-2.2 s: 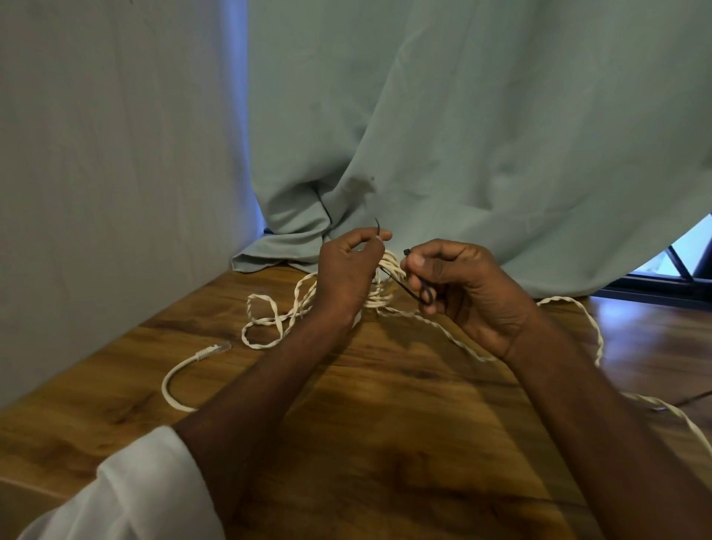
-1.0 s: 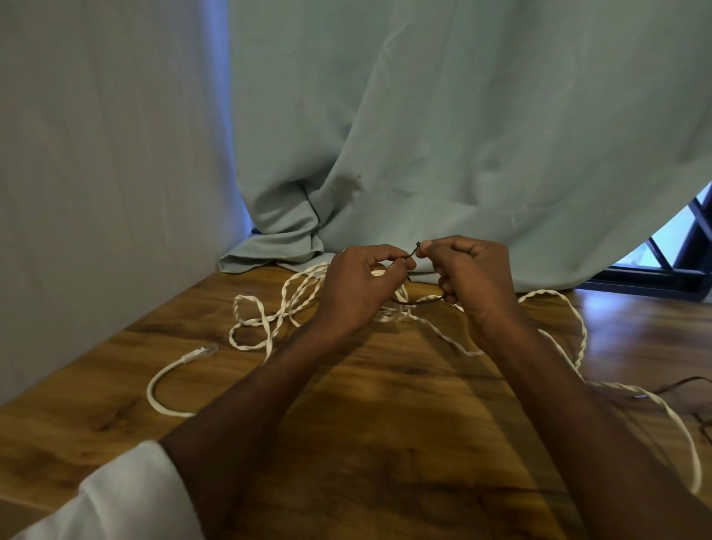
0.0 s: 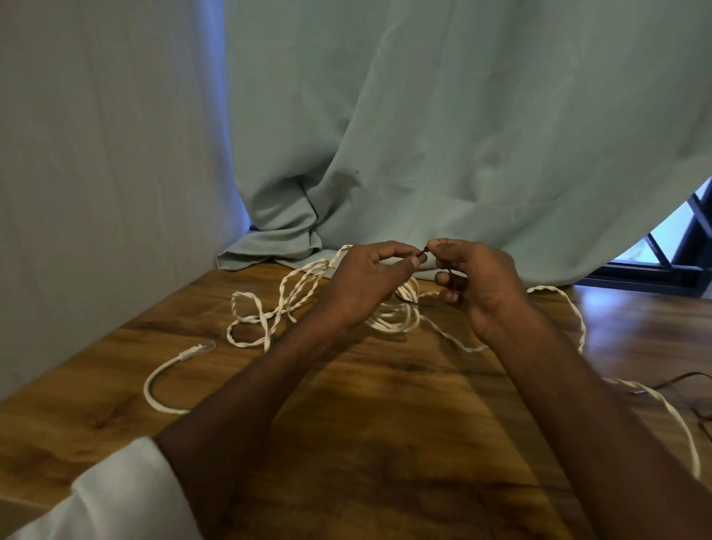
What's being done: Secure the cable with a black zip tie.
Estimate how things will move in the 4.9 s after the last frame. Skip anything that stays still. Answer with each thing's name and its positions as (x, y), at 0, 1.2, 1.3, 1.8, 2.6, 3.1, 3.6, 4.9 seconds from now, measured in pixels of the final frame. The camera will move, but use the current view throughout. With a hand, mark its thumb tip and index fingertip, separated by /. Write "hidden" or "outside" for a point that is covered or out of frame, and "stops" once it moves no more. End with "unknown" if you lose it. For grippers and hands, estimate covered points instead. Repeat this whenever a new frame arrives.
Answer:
coiled white cable: (397, 306) (391, 291) (387, 285) (379, 275) (385, 267) (384, 263) (391, 258) (376, 252)
black zip tie: (421, 267) (418, 246) (404, 250) (393, 249) (393, 238) (389, 239) (404, 236) (376, 241)
left hand: (415, 257)/(421, 257) (391, 241)/(401, 257) (383, 234)/(389, 254) (376, 244)/(385, 249) (373, 231)/(385, 237) (373, 227)/(381, 235) (378, 233)/(393, 234) (360, 229)/(362, 227)
right hand: (431, 250)/(428, 248) (479, 210)/(487, 210) (433, 239)/(444, 237) (389, 265)/(396, 239) (407, 247)/(403, 235) (388, 255)/(398, 226) (377, 286)/(398, 224) (390, 267)/(390, 270)

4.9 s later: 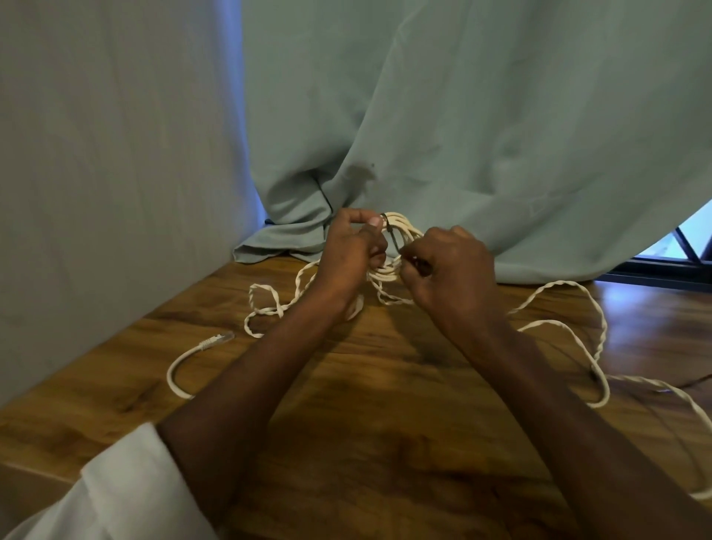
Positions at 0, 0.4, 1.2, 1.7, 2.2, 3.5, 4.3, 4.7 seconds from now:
coiled white cable: (392, 245) (383, 251) (433, 286) (430, 277) (396, 265) (414, 286) (439, 307) (425, 288)
black zip tie: (392, 234) (385, 250) (437, 257) (428, 250) (394, 244) (424, 255) (449, 259) (417, 257)
left hand: (375, 222)/(377, 220) (364, 224)/(371, 224) (432, 259)/(438, 236) (415, 257)/(429, 245) (388, 243)/(392, 244) (412, 266)/(408, 253) (427, 284)/(446, 257) (415, 264)/(421, 241)
right hand: (406, 260)/(406, 263) (398, 256)/(397, 260) (443, 255)/(438, 254) (431, 260)/(425, 254) (408, 251)/(411, 236) (436, 247)/(429, 250) (449, 279)/(435, 274) (427, 240)/(436, 239)

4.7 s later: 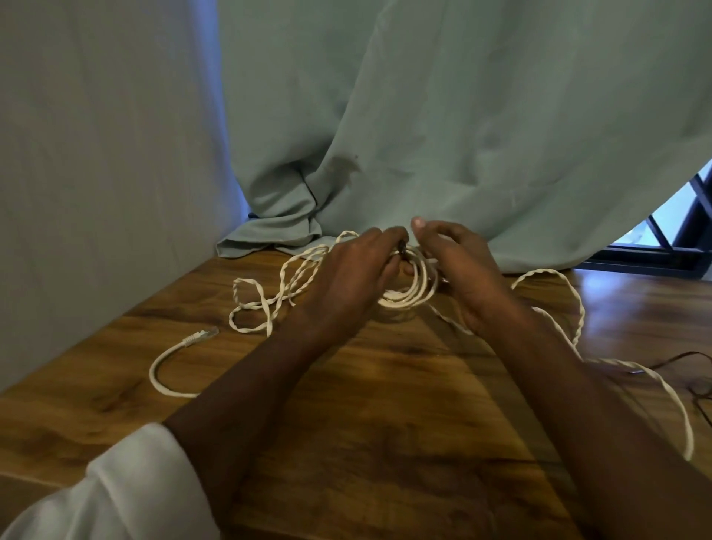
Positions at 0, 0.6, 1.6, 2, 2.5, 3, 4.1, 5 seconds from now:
coiled white cable: (409, 278) (383, 288) (379, 291) (377, 291) (378, 289) (367, 289) (389, 280) (397, 295)
black zip tie: (402, 248) (384, 265) (383, 277) (385, 275) (383, 283) (375, 277) (393, 248) (410, 264)
left hand: (400, 255)/(405, 232) (381, 270)/(375, 254) (377, 265)/(380, 256) (379, 263)/(380, 251) (378, 267)/(376, 261) (371, 262)/(374, 259) (380, 244)/(397, 247) (398, 271)/(406, 244)
right hand: (411, 231)/(420, 230) (388, 267)/(393, 256) (385, 278)/(389, 253) (385, 276)/(386, 254) (381, 278)/(387, 253) (381, 281)/(371, 268) (392, 262)/(387, 251) (409, 253)/(407, 258)

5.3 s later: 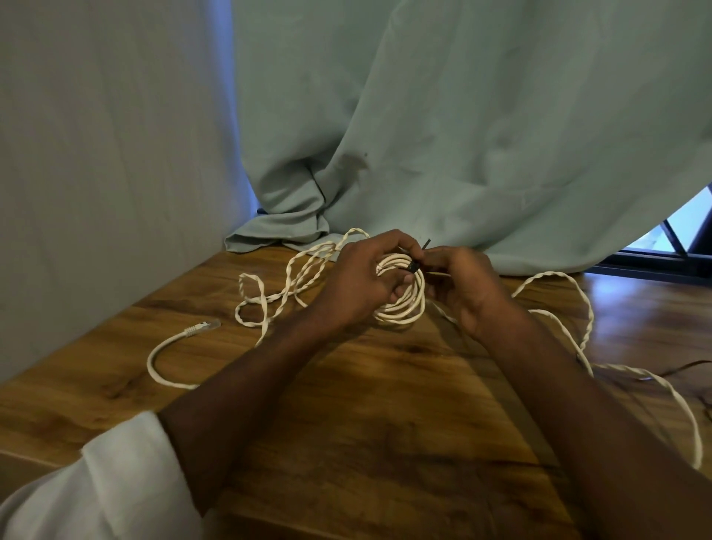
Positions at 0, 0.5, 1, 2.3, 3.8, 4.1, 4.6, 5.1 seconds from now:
coiled white cable: (400, 291) (406, 291) (389, 271) (394, 272) (400, 280) (398, 280) (399, 280) (397, 268)
black zip tie: (415, 264) (416, 261) (384, 250) (396, 243) (400, 253) (400, 253) (401, 254) (392, 244)
left hand: (406, 273)/(416, 254) (402, 265)/(420, 248) (368, 257)/(375, 235) (388, 255)/(389, 247) (399, 263)/(397, 253) (397, 264)/(395, 251) (399, 264)/(396, 254) (392, 256)/(392, 245)
right hand: (422, 261)/(413, 258) (423, 258)/(413, 260) (389, 245)/(391, 245) (405, 243)/(404, 237) (416, 256)/(421, 250) (413, 256)/(420, 252) (415, 257)/(420, 253) (410, 245)/(412, 236)

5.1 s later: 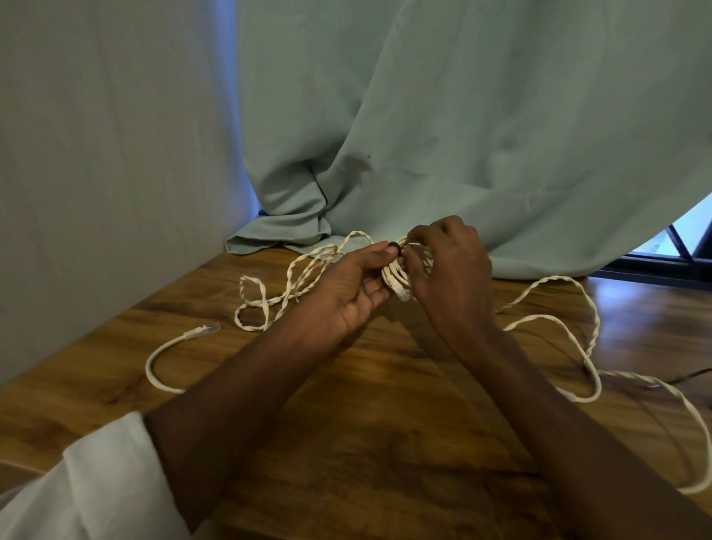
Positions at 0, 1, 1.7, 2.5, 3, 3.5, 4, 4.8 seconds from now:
left hand: (395, 259)/(395, 249) (393, 261)/(395, 251) (394, 262)/(395, 252) (399, 258)/(401, 246) (388, 254)/(388, 242) (396, 258)/(394, 244) (387, 263)/(387, 246) (398, 244)/(403, 262)
right hand: (414, 248)/(416, 239) (420, 253)/(417, 241) (418, 252)/(416, 241) (421, 249)/(417, 237) (409, 246)/(415, 245) (408, 251)/(407, 255) (397, 260)/(394, 260) (411, 257)/(405, 242)

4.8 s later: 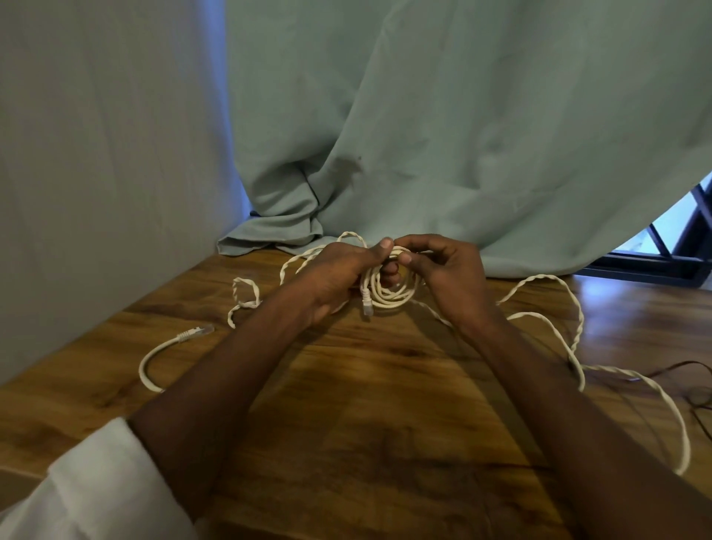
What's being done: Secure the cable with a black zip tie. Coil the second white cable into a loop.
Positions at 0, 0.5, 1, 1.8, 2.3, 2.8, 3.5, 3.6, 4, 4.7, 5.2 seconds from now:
coiled white cable: (390, 278) (392, 282) (390, 282) (388, 301) (375, 332) (373, 337) (172, 308) (99, 339) (124, 340) (115, 337) (115, 337)
black zip tie: (389, 248) (383, 250) (390, 253) (380, 277) (369, 315) (362, 319) (133, 277) (57, 318) (100, 334) (120, 321) (120, 321)
twisted white cable: (284, 274) (284, 274) (284, 274) (284, 274) (284, 274) (284, 274) (284, 274) (284, 274) (297, 277) (376, 265) (382, 273)
left hand: (388, 244)/(394, 262) (392, 252)/(387, 256) (383, 256)/(384, 260) (374, 282)/(369, 278) (355, 302)/(364, 304) (354, 310)/(345, 324) (135, 286)/(128, 292) (76, 311)/(66, 320) (92, 318)/(86, 320) (392, 190)/(398, 227) (360, 191)/(369, 212)
right hand: (401, 257)/(396, 242) (404, 255)/(395, 255) (387, 267)/(400, 247) (380, 303)/(381, 269) (366, 330)/(359, 303) (364, 346)/(357, 311) (303, 294)/(288, 265) (265, 327)/(232, 295) (283, 325)/(264, 307) (420, 210)/(426, 187) (423, 220)/(412, 229)

